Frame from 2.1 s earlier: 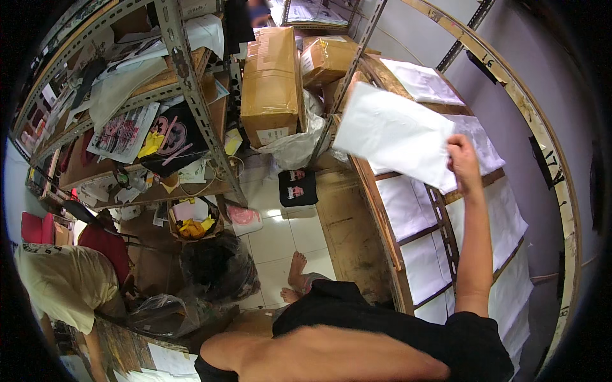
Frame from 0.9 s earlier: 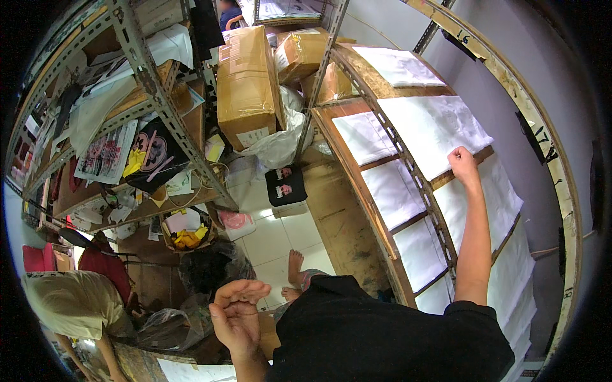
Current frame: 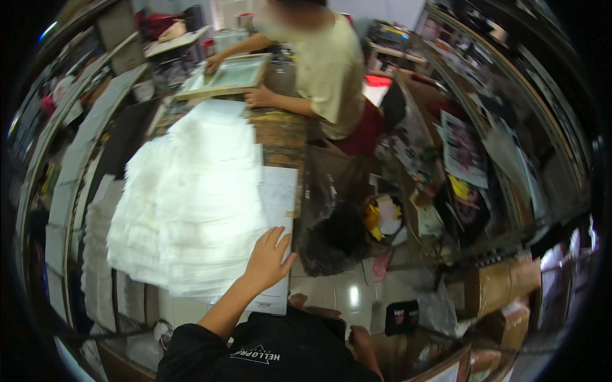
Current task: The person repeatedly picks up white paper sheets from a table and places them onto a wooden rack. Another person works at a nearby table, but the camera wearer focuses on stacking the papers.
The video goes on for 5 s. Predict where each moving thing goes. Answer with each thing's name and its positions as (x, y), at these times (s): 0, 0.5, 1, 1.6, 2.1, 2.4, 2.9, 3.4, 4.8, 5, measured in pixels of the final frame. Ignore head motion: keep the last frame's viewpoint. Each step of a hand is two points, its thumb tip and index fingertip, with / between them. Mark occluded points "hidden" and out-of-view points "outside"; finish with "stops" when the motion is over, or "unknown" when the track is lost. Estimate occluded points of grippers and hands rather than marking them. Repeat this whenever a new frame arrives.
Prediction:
white paper sheet: hidden hidden hidden hidden hidden (224, 139) (228, 164) (282, 184) hidden hidden
left hand: (293, 256)/(288, 236) (248, 252)/(233, 234) (247, 252)/(233, 235) (247, 251)/(234, 235) (246, 252)/(233, 235) (245, 241)/(234, 227) (225, 191)/(225, 186) (285, 210)/(284, 209) (330, 296)/(328, 297) (357, 300)/(353, 301)
right hand: (352, 326)/(350, 331) (359, 314)/(360, 316) (353, 312)/(355, 313) (352, 307)/(354, 309) (354, 308)/(356, 309) (355, 309)/(356, 310) (356, 318)/(359, 319) (343, 275)/(346, 265) unknown

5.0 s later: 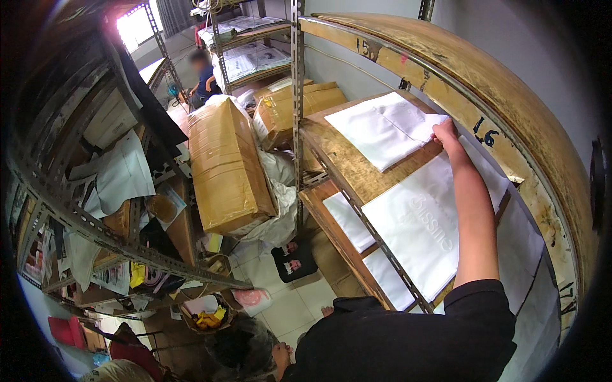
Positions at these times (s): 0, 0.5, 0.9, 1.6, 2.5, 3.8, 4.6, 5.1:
white paper sheet: hidden hidden hidden hidden hidden outside (289, 217) (375, 127)
left hand: (284, 343)/(286, 348) (289, 345)/(292, 349) (291, 348)/(294, 353) outside outside outside (257, 355)/(253, 353) (264, 350)/(262, 349)
right hand: (437, 128)/(440, 126) (436, 126)/(441, 124) (414, 106)/(420, 102) (257, 273)/(261, 274) (288, 325)/(293, 322) outside (332, 170)/(330, 164) (413, 133)/(417, 131)

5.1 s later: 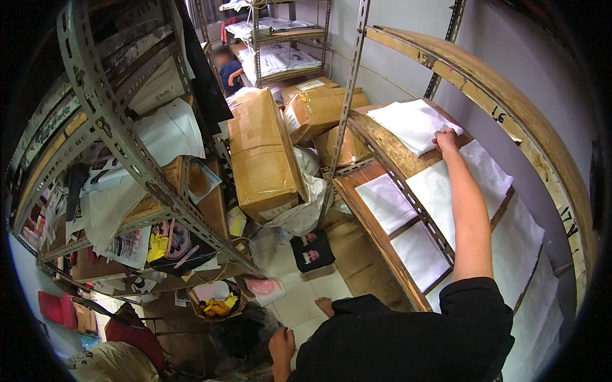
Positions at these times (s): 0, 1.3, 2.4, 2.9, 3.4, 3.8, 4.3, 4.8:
white paper sheet: hidden hidden hidden outside outside outside (309, 303) (391, 181)
left hand: (290, 332)/(286, 331) (273, 352)/(268, 351) outside outside outside outside (334, 330)/(328, 327) (341, 363)/(336, 363)
right hand: (436, 133)/(440, 132) (324, 178)/(327, 181) (307, 321)/(307, 317) (309, 319)/(312, 316) (315, 330)/(318, 326) (275, 376)/(278, 372) (328, 301)/(328, 300) (423, 195)/(424, 195)

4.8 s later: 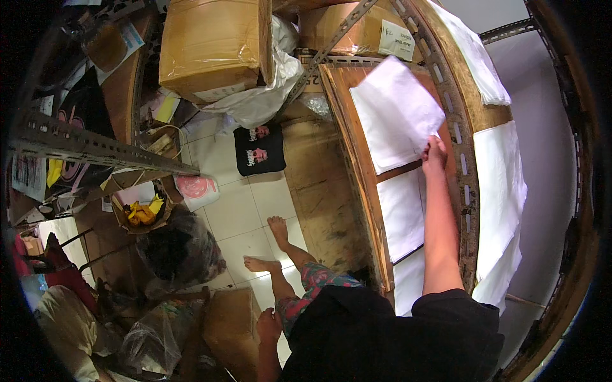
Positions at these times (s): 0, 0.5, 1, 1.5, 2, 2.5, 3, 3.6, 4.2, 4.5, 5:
white paper sheet: (402, 100) (420, 121) (420, 121) hidden hidden hidden hidden hidden (428, 148) (428, 148) hidden
white paper sheet: hidden hidden hidden hidden hidden hidden outside outside (205, 336) (267, 287) (367, 120)
left hand: (278, 312)/(273, 309) (276, 308)/(272, 306) (277, 312)/(273, 309) (263, 307)/(257, 300) outside outside outside outside (243, 334)/(240, 334) (285, 311)/(277, 304) (246, 314)/(239, 310)
right hand: (428, 136)/(428, 136) (432, 150)/(431, 153) (432, 149)/(429, 151) (309, 192)/(308, 192) (257, 263)/(257, 258) (234, 267)/(234, 261) (253, 264)/(254, 258) (261, 272)/(263, 268) (230, 321)/(234, 315) (276, 264)/(276, 261) (388, 140)/(387, 139)

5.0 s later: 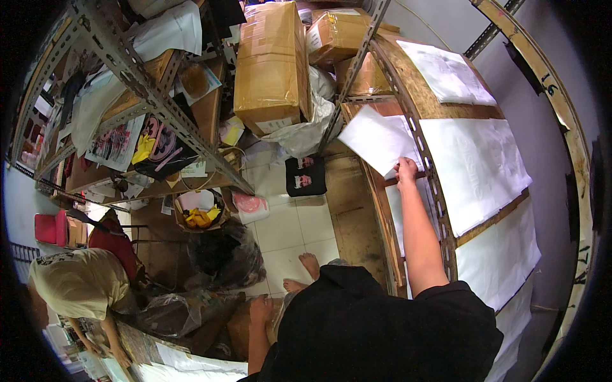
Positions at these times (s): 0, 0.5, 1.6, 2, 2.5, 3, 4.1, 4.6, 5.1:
white paper sheet: (375, 139) (387, 147) stops
white paper sheet: hidden hidden hidden hidden hidden outside (212, 341) (310, 308) (422, 213)
left hand: (271, 299)/(266, 297) (285, 300)/(280, 299) (282, 285)/(278, 281) (245, 321)/(239, 315) (230, 376)/(216, 380) (229, 378)/outside (245, 341)/(244, 343) (300, 338)/(295, 332) (260, 347)/(253, 342)
right hand: (399, 157)/(399, 158) (408, 168)/(407, 169) (351, 195)/(352, 196) (319, 273)/(321, 268) (283, 282)/(284, 278) (306, 291)/(308, 286) (254, 346)/(245, 333) (335, 278)/(336, 271) (457, 225)/(459, 225)

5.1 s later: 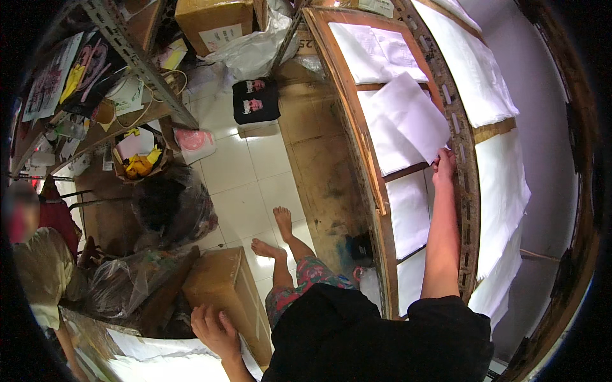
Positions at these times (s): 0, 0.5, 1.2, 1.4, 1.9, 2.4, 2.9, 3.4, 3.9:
white paper sheet: (411, 115) (426, 122) (423, 129) stops
white paper sheet: hidden hidden hidden hidden hidden hidden hidden outside (145, 373)
right hand: (438, 148)/(440, 149) (437, 152)/(438, 154) (437, 158)/(437, 158) (370, 157)/(369, 155) (277, 218)/(278, 217) (264, 200)/(265, 195) (269, 212)/(270, 207) (263, 220)/(264, 215) (282, 225)/(284, 221)

